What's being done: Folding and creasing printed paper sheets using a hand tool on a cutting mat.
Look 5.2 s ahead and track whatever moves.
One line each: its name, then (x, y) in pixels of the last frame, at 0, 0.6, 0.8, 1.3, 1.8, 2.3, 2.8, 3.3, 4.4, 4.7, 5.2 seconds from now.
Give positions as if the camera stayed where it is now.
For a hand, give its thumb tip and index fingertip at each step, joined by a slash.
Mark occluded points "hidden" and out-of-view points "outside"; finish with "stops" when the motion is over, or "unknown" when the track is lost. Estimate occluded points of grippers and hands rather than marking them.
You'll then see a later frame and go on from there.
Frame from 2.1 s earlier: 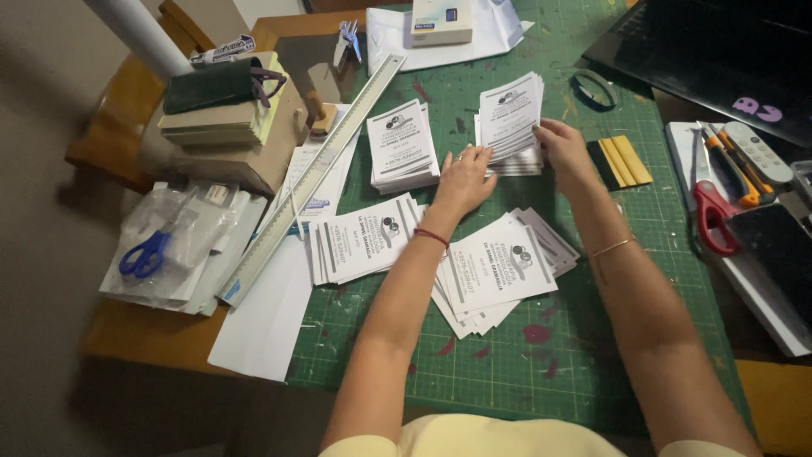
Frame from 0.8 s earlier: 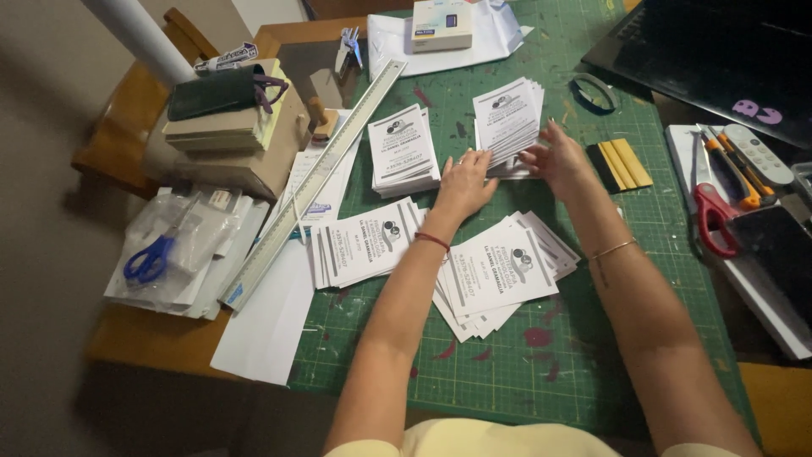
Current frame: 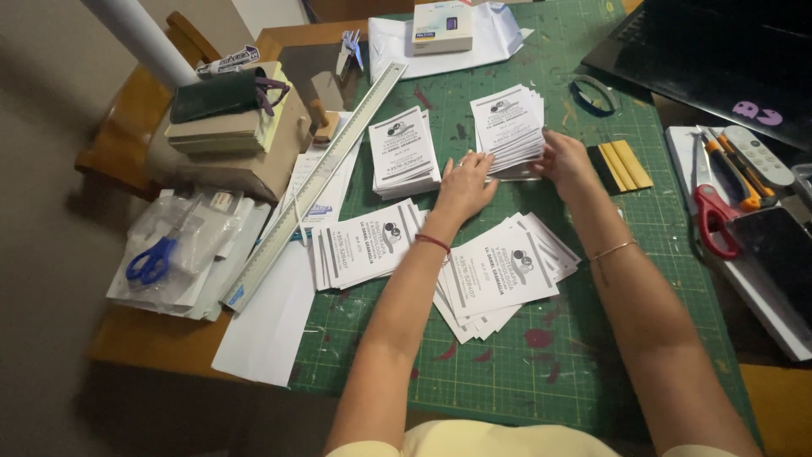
stack of printed paper sheets: (509, 126) (502, 126) (507, 124) (501, 134) (506, 132) (514, 150) (513, 148) (507, 152) (513, 140) (491, 117) (486, 117)
left hand: (497, 184)/(495, 157) (494, 182)/(497, 166) (496, 179)/(500, 166) (504, 188)/(507, 163) (500, 166)/(496, 129) (486, 156)/(478, 131) (484, 155)/(471, 131) (479, 151)/(462, 127) (490, 152)/(494, 155) (489, 135)/(484, 141) (470, 141)/(469, 136)
right hand: (540, 126)/(534, 131) (520, 140)/(530, 127) (530, 142)/(536, 127) (530, 142)/(532, 129) (531, 138)/(535, 122) (551, 138)/(545, 121) (539, 149)/(539, 134) (533, 148)/(530, 130) (546, 126)/(541, 112) (549, 118)/(540, 115) (507, 177)/(511, 152)

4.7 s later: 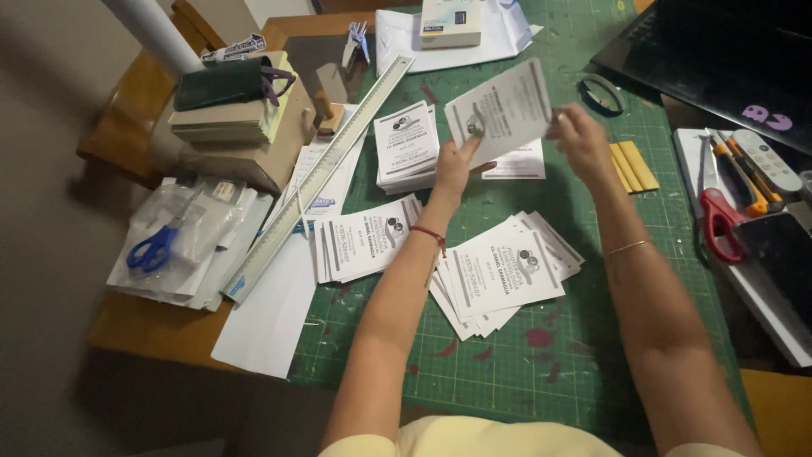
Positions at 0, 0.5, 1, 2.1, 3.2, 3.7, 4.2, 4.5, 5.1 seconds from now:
stack of printed paper sheets: (500, 113) (494, 113) (494, 113) (511, 132) (517, 133) (521, 146) (523, 145) (536, 130) (513, 260)
small stack of printed paper sheets: (515, 161) (509, 162) (508, 160) (549, 132) hidden hidden hidden hidden hidden
left hand: (497, 131)/(491, 136) (477, 137)/(475, 132) (477, 133)/(478, 134) (496, 139)/(497, 140) (499, 144)/(481, 130) (497, 162)/(476, 130) (490, 159)/(476, 133) (497, 146)/(491, 124) (473, 276)/(469, 219)
right hand: (558, 115)/(549, 112) (513, 174)/(517, 149) (508, 170)/(518, 148) (602, 103)/(562, 115) (552, 134)/(549, 122) (553, 150)/(550, 117) (550, 159)/(542, 132) (564, 133)/(568, 114) (536, 229)/(559, 205)

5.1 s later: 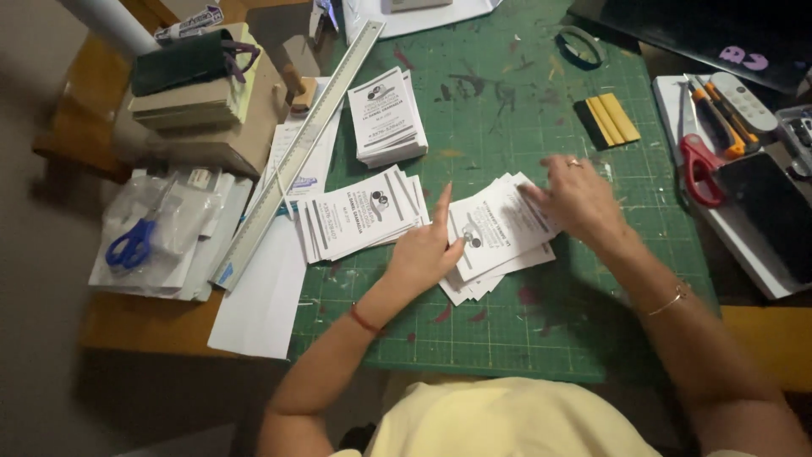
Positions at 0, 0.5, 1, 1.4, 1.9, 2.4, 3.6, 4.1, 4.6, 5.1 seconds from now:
fanned pile of printed paper sheets: (492, 264) (492, 264) (492, 264) (492, 264) (492, 264) (492, 264) (492, 264) (492, 264) (492, 264) (495, 291)
left hand: (461, 246)/(453, 187) (462, 254)/(456, 203) (460, 255)/(457, 203) (459, 255)/(457, 206) stops
right hand: (521, 192)/(542, 166) (523, 195)/(538, 171) (541, 173)/(539, 178) (513, 199)/(520, 193) (519, 194)/(519, 186) (529, 185)/(532, 165) (521, 194)/(519, 179) (517, 184)/(513, 175) (531, 175)/(520, 177) (526, 191)/(514, 180)

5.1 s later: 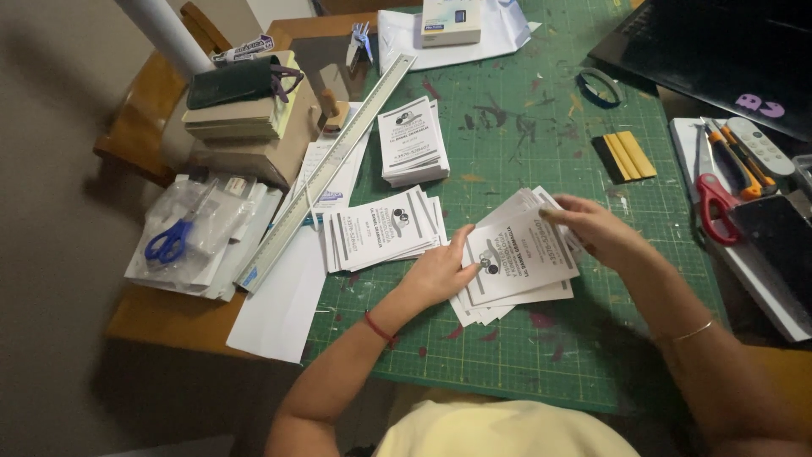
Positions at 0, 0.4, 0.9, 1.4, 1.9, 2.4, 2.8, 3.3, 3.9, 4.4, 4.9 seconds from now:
stack of printed paper sheets: (521, 250) (532, 241) (550, 185) (528, 207) (522, 204) (523, 206) (518, 205) (522, 205) (517, 205) stops
left hand: (475, 273)/(473, 230) (483, 267)/(478, 218) (506, 210)/(482, 168) (490, 221)/(474, 185) (491, 215)/(473, 180) (496, 221)/(469, 182) (491, 214)/(477, 184) (478, 214)/(489, 175) (475, 215)/(489, 186) stops
right hand: (543, 217)/(531, 207) (555, 235)/(545, 218) (595, 192)/(586, 175) (560, 208)/(561, 172) (556, 205)/(559, 179) (552, 207)/(570, 172) (546, 212)/(553, 186) (551, 207)/(558, 166) (556, 200)/(547, 180) (551, 201)/(541, 180) (545, 209)/(549, 185)

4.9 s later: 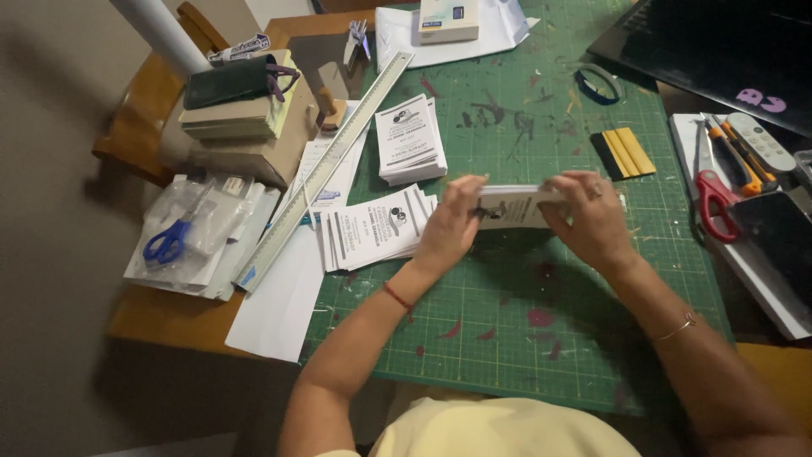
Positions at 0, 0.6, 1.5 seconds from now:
left hand: (475, 217)/(486, 180) (484, 207)/(478, 184) (499, 226)/(466, 176)

